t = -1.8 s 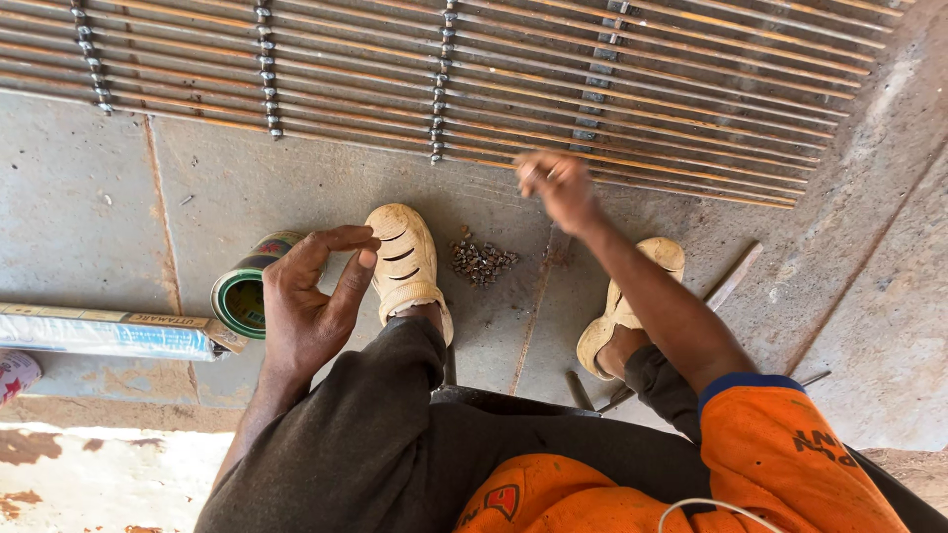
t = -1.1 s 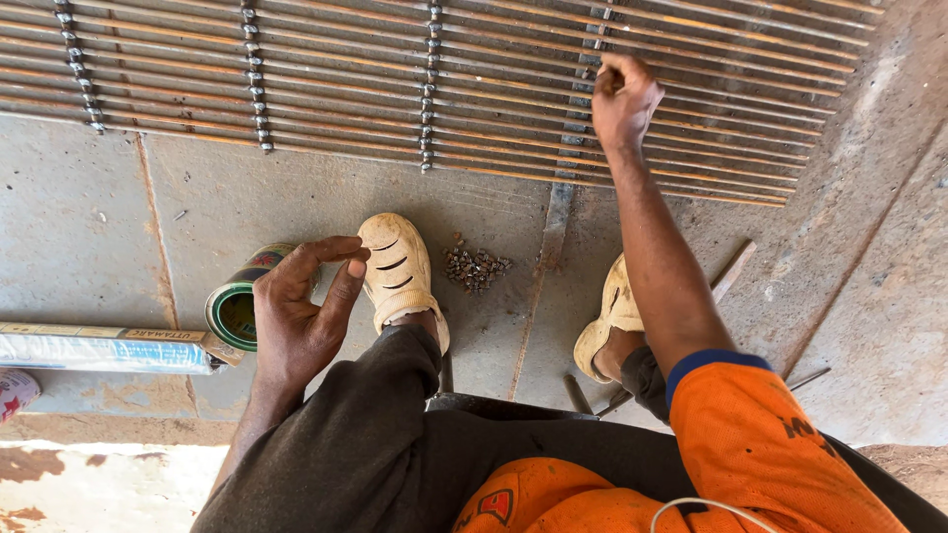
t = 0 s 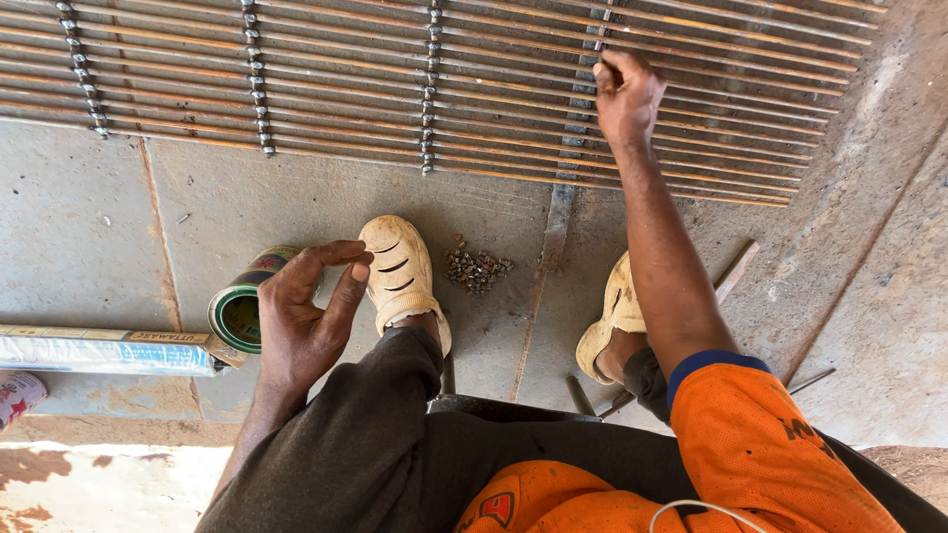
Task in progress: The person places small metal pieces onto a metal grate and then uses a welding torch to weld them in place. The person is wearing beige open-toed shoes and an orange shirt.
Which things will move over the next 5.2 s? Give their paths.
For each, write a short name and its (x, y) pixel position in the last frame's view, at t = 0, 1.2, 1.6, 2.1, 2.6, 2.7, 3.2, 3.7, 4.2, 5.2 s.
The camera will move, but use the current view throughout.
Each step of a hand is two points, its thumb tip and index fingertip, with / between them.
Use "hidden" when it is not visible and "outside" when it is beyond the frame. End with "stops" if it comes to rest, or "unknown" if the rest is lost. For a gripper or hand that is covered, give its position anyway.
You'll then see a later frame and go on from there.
small white chalk stick: hidden (505, 204) (500, 210) hidden hidden hidden (644, 72) (536, 195) (514, 216) (612, 114)
small metal piece: hidden hidden (470, 235) (597, 83) (589, 73) (589, 74) (592, 74) hidden hidden hidden
right hand: (605, 51)/(604, 43) (486, 232)/(476, 230) (477, 235)/(471, 233) (599, 85)/(597, 75) (588, 71)/(592, 67) (590, 70)/(591, 67) (597, 74)/(589, 71) (512, 221)/(506, 217) (499, 245)/(485, 244) (592, 83)/(588, 79)

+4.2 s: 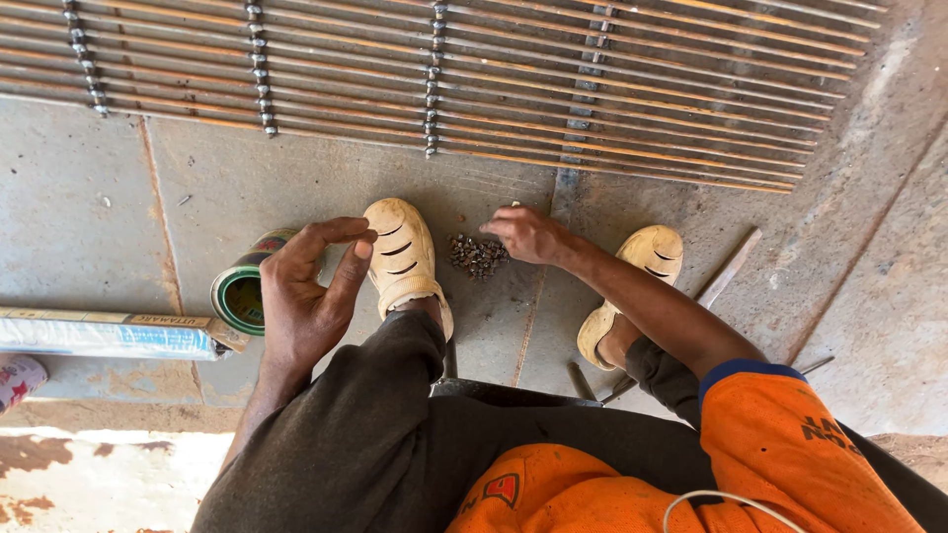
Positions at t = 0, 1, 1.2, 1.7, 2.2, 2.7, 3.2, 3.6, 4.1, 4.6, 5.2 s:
small white chalk stick: (515, 204) (616, 101) (640, 76) (518, 190) (500, 205) hidden hidden hidden hidden hidden hidden
small metal piece: hidden hidden hidden hidden hidden (489, 201) (589, 90) (580, 83) (584, 81) (600, 85) (594, 85)
right hand: (501, 233)/(486, 232) (595, 69)/(592, 65) (595, 83)/(588, 67) (493, 213)/(486, 213) (475, 234)/(460, 225) (491, 193)/(489, 197) (596, 85)/(592, 82) (585, 83)/(586, 85) (590, 80)/(589, 82) (608, 77)/(608, 85) (598, 86)/(598, 77)

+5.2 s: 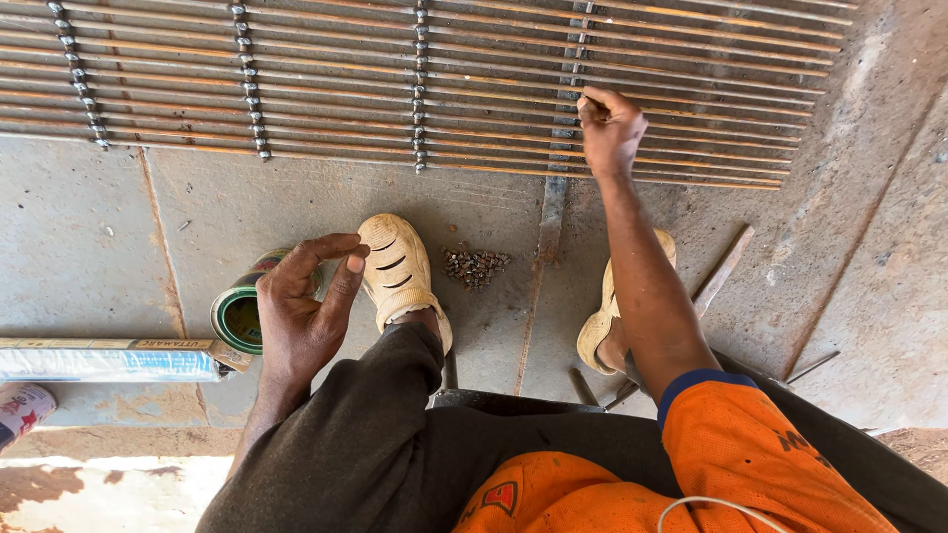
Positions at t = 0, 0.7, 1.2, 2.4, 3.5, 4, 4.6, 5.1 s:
small white chalk stick: hidden (623, 95) (567, 149) hidden (485, 222) hidden hidden hidden
small metal piece: hidden hidden hidden hidden hidden (454, 237) (482, 221) (564, 119)
right hand: (584, 95)/(584, 87) (571, 93)/(569, 86) (521, 173)/(521, 170) (572, 105)/(571, 98) (454, 251)/(451, 240) (455, 241)/(455, 231) (489, 220)/(484, 215) (567, 117)/(569, 112)

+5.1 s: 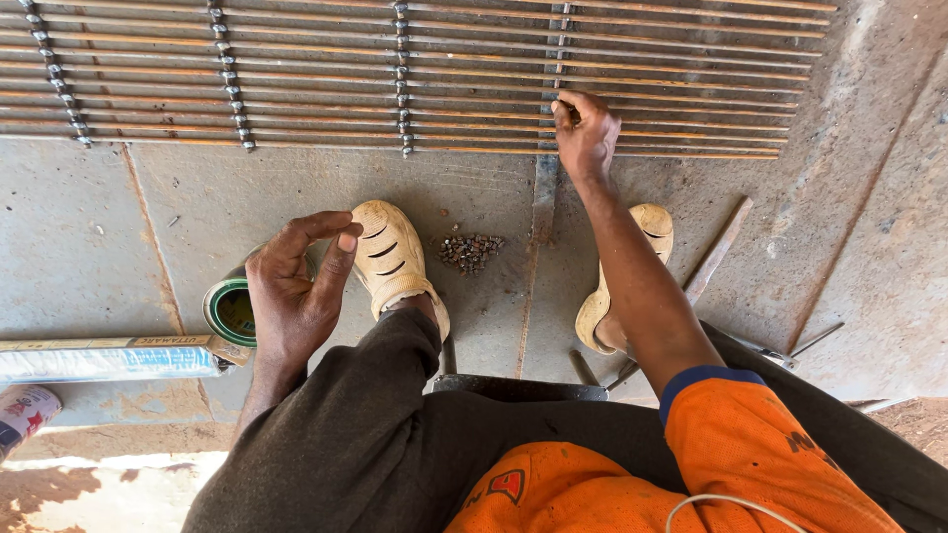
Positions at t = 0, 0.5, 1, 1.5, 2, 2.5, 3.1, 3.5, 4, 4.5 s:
small white chalk stick: hidden hidden (600, 111) hidden hidden hidden (479, 204) (476, 213) (495, 208) hidden
handful of small metal pieces: hidden hidden hidden hidden hidden hidden hidden hidden (453, 236) (467, 213)
left hand: (352, 237)/(347, 222) (351, 238)/(346, 223) (352, 237)/(346, 221) (353, 237)/(347, 220) (349, 239)/(344, 224) (347, 238)/(342, 223) (354, 234)/(349, 219) (355, 234)/(352, 220) (445, 238)/(446, 214) (463, 182)/(489, 192)
right hand: (559, 95)/(560, 90) (556, 90)/(555, 83) (550, 116)/(539, 119) (471, 213)/(464, 208) (559, 102)/(556, 96) (558, 103)/(551, 96) (447, 234)/(442, 224) (442, 243)/(437, 235) (460, 220)/(455, 220) (476, 197)/(472, 194)

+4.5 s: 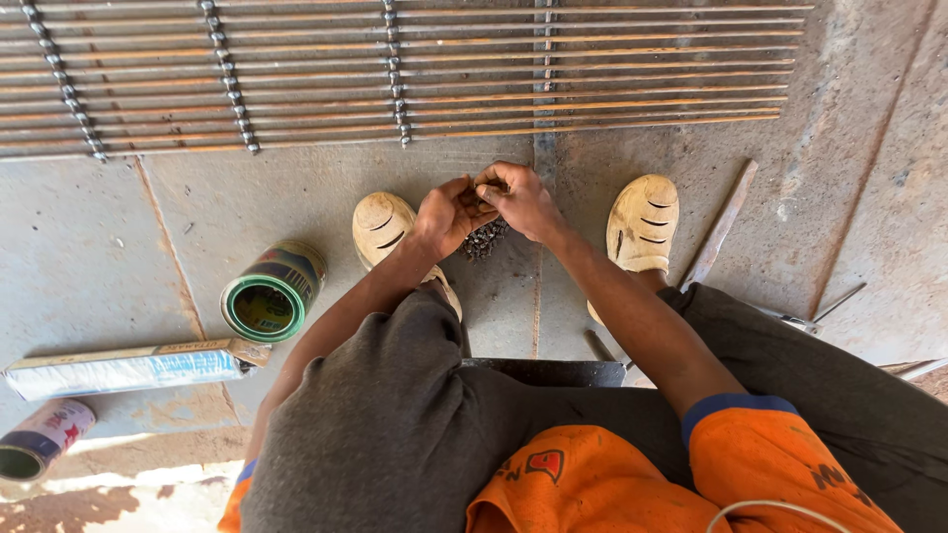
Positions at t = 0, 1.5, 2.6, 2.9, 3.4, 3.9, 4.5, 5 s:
handful of small metal pieces: (471, 204) hidden hidden hidden hidden (513, 165) hidden hidden
left hand: (464, 173)/(491, 181) (494, 154)/(511, 135) (511, 148)/(509, 89) (515, 141)/(506, 101) (515, 138)/(528, 106) (528, 142)/(542, 133) (509, 128)/(520, 123) (497, 158)/(508, 99)
right hand: (478, 187)/(474, 184) (562, 95)/(553, 83) (558, 94)/(532, 78) (556, 93)/(531, 75) (538, 118)/(527, 105) (515, 145)/(504, 146) (559, 100)/(554, 83) (538, 91)/(535, 83)

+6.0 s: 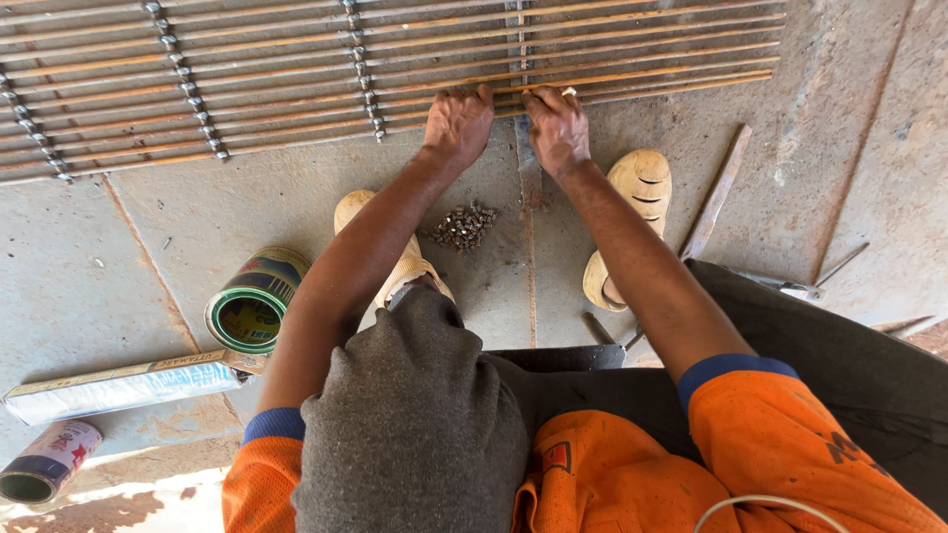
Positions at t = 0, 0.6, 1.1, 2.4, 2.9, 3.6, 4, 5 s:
small white chalk stick: (569, 92) hidden hidden (574, 96) (574, 92) (545, 146) (553, 137) (572, 117)
left hand: (486, 102)/(486, 77) (507, 150)/(511, 71) (512, 146)/(506, 79) (490, 119)/(490, 99) (492, 122)/(492, 101) (486, 125)/(500, 124) (478, 118)/(496, 122) (467, 211)/(492, 200)
right hand: (534, 94)/(506, 65) (488, 144)/(484, 146) (521, 110)/(521, 92) (521, 91)/(510, 86) (536, 101)/(514, 90) (488, 150)/(480, 137) (506, 124)/(508, 102) (518, 104)/(513, 97)

